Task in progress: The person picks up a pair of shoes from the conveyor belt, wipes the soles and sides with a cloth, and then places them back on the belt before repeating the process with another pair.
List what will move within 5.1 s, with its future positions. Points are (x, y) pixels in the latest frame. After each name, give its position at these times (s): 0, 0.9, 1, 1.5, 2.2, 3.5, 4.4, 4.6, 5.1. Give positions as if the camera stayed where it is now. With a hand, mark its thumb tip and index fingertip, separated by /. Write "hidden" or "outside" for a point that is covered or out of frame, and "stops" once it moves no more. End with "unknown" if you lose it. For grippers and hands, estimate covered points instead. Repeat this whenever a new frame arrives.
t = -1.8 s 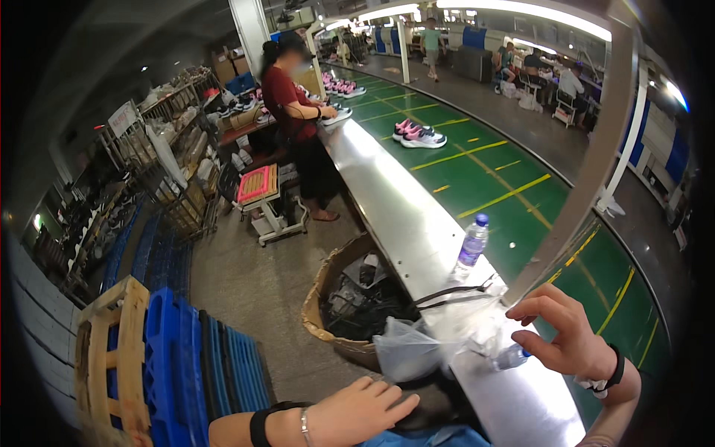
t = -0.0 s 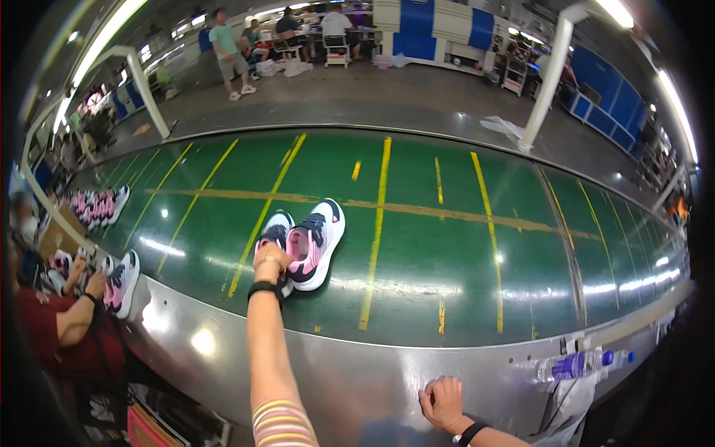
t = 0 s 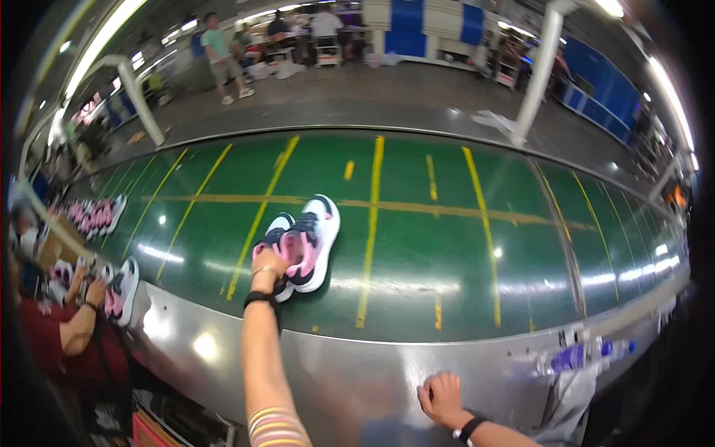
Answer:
navy, white and pink sneaker (left foot): (276, 240) (604, 434) (630, 395) (651, 333) (656, 297) (647, 300) (644, 312) (644, 314) (648, 307)
navy, white and pink sneaker (right foot): (312, 242) (607, 433) (628, 406) (657, 338) (661, 296) (650, 297) (656, 302) (660, 298) (664, 294)
left hand: (281, 260)/(268, 259) outside (579, 434)/(569, 433) (621, 364)/(613, 365) (619, 344)/(618, 331) (613, 332)/(608, 327) (608, 348)/(602, 336) (608, 347)/(600, 341) (615, 343)/(606, 331)
right hand: (418, 391)/(426, 388) (597, 416)/(589, 430) (616, 404)/(609, 412) (629, 367)/(635, 352) (642, 326)/(639, 319) (628, 328)/(623, 325) (636, 326)/(630, 319) (639, 325)/(634, 316) (640, 331)/(638, 312)

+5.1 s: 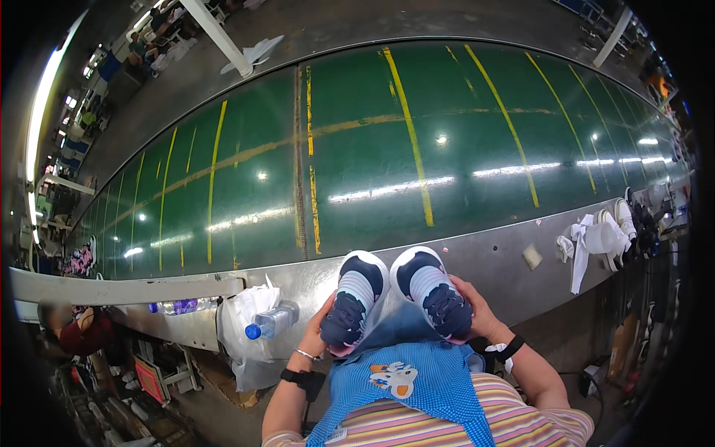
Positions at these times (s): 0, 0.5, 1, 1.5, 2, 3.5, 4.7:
navy, white and pink sneaker (left foot): (353, 302) (355, 301) (360, 290) (372, 297) (369, 292) (365, 288) (401, 278)
navy, white and pink sneaker (right foot): (433, 293) (438, 294) (433, 286) (422, 283) (431, 273) (424, 277) (485, 289)
left hand: (342, 319)/(338, 293) (338, 328)/(340, 300) (357, 329)/(358, 296) (353, 304)/(342, 286) (354, 289)/(350, 273) (356, 297)/(374, 287) (386, 283)/(396, 280)
right hand: (447, 318)/(450, 278) (453, 320)/(463, 282) (443, 317)/(455, 278) (442, 295)/(440, 271) (445, 283)/(445, 259) (436, 299)/(429, 289) (453, 301)/(443, 288)

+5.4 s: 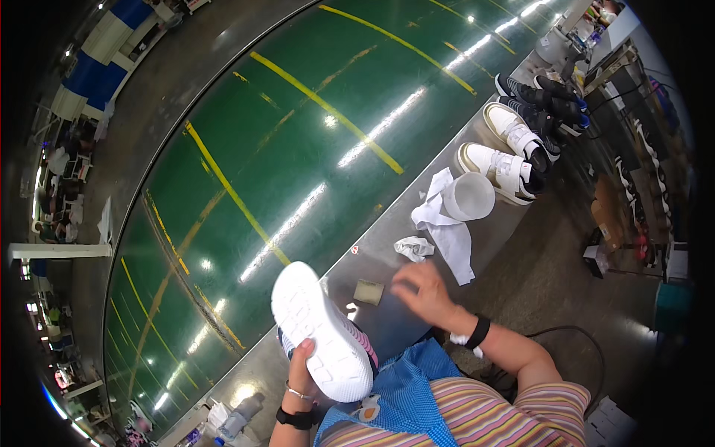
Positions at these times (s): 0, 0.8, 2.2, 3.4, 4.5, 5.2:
navy, white and pink sneaker (right foot): (323, 332) (361, 345) (358, 349) (353, 354) (332, 328) (354, 334)
small crumpled white cloth: (413, 248) (477, 202) (370, 372) (353, 405) (442, 253) (428, 266)
left hand: (309, 342)/(323, 325) (351, 342)/(365, 336) (333, 348)/(364, 339) (323, 362)/(356, 353) (314, 352)/(331, 326) (316, 350)/(341, 332)
right hand: (393, 296)/(392, 286) (482, 203)/(479, 199) (381, 377)/(366, 375) (363, 403)/(346, 401) (434, 267)/(439, 247) (364, 365)/(355, 322)

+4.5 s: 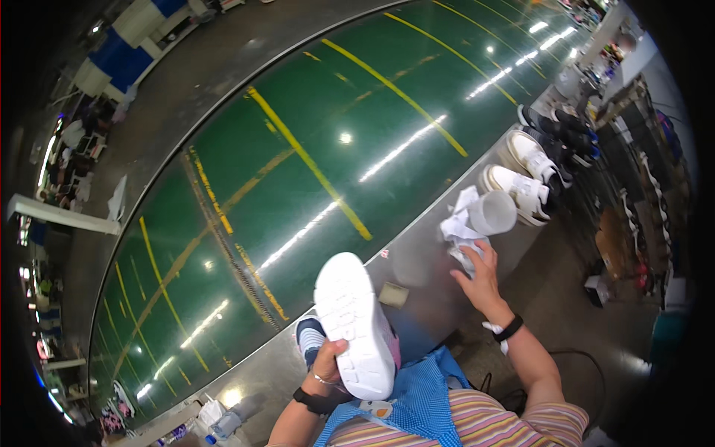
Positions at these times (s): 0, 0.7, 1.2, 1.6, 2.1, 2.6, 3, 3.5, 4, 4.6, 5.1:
navy, white and pink sneaker (left foot): (311, 339) (311, 339) (321, 361) (322, 358) (316, 360) (303, 363) (307, 362) (301, 360) (277, 352) (250, 226) (284, 211)
navy, white and pink sneaker (right foot): (355, 325) (376, 332) (384, 325) (377, 331) (375, 335) (367, 329) (346, 343) (341, 346) (318, 356) (296, 214) (313, 182)
small crumpled white cloth: (465, 257) (452, 268) (452, 268) (452, 268) (452, 268) (452, 268) (458, 266) (473, 266) (475, 300) hidden hidden
left hand: (342, 344)/(357, 321) (341, 344)/(367, 327) (315, 382)/(295, 361) (327, 386)/(310, 364) (315, 376)/(305, 360) (296, 390)/(278, 373) (317, 400)/(295, 383) (357, 401)/(351, 375) (332, 398)/(316, 380) (314, 258)/(296, 244) (353, 254)/(345, 225)
right hand: (458, 269)/(464, 250) (391, 359)/(384, 316) (405, 343)/(394, 315) (403, 345)/(390, 320) (392, 356)/(385, 333) (389, 356)/(376, 332) (455, 282)/(459, 270) (467, 266)/(469, 257) (480, 302)/(479, 299) (488, 315)/(487, 316) (456, 349)/(455, 349)

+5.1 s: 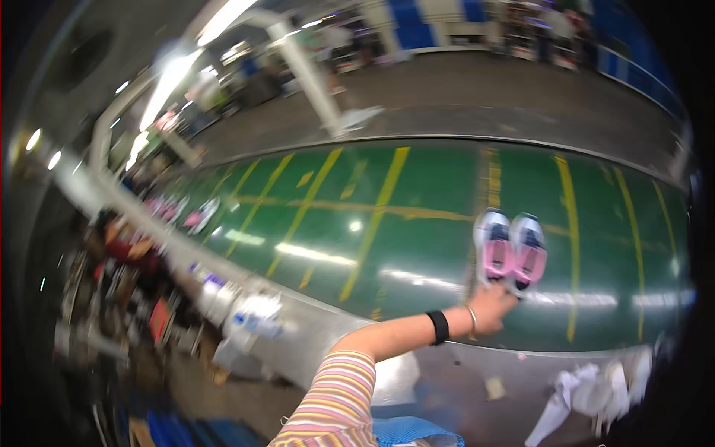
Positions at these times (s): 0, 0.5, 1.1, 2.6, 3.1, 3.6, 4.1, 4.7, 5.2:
small folded white cloth: hidden hidden hidden (234, 332) (241, 339) (239, 332) (249, 289) (208, 215) hidden
left hand: (496, 327)/(512, 303) (293, 375)/(294, 371) (260, 318)/(260, 316) (235, 339)/(237, 323) (236, 343)/(240, 340) (240, 334)/(245, 332) (243, 332)/(247, 332) (196, 285)/(196, 283) (209, 241)/(207, 232)
right hand: outside (343, 355)/(353, 354) (289, 339)/(291, 337) (235, 343)/(233, 322) (236, 335)/(239, 333) (241, 337)/(233, 327) (246, 279)/(248, 279) (205, 220)/(213, 215) (216, 218)/(221, 218)

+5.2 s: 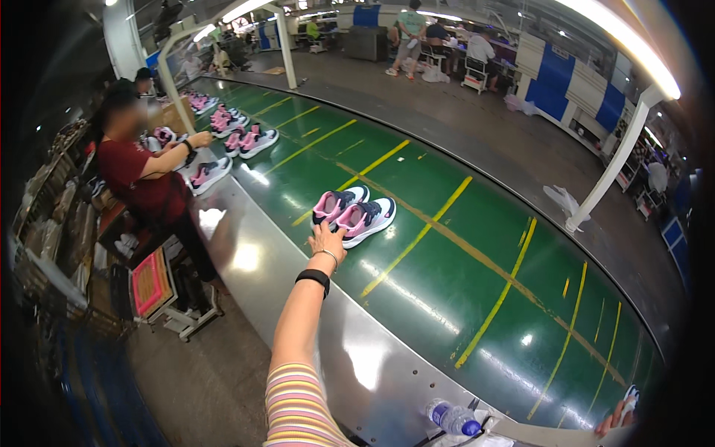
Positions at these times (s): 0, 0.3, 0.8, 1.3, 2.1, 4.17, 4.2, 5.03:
navy, white and pink sneaker (left foot): (338, 206) (346, 202) (349, 239) (378, 322) (600, 446) outside stops
navy, white and pink sneaker (right foot): (365, 221) (375, 220) (394, 234) (431, 422) outside outside outside outside
left hand: (345, 254)/(345, 232) (348, 246)/(344, 226) (372, 268)/(365, 257) (424, 392)/(442, 354) outside outside outside outside
right hand: (631, 403)/(624, 398) (614, 327)/(605, 323) (614, 341)/(606, 332) (628, 387)/(621, 386) unknown

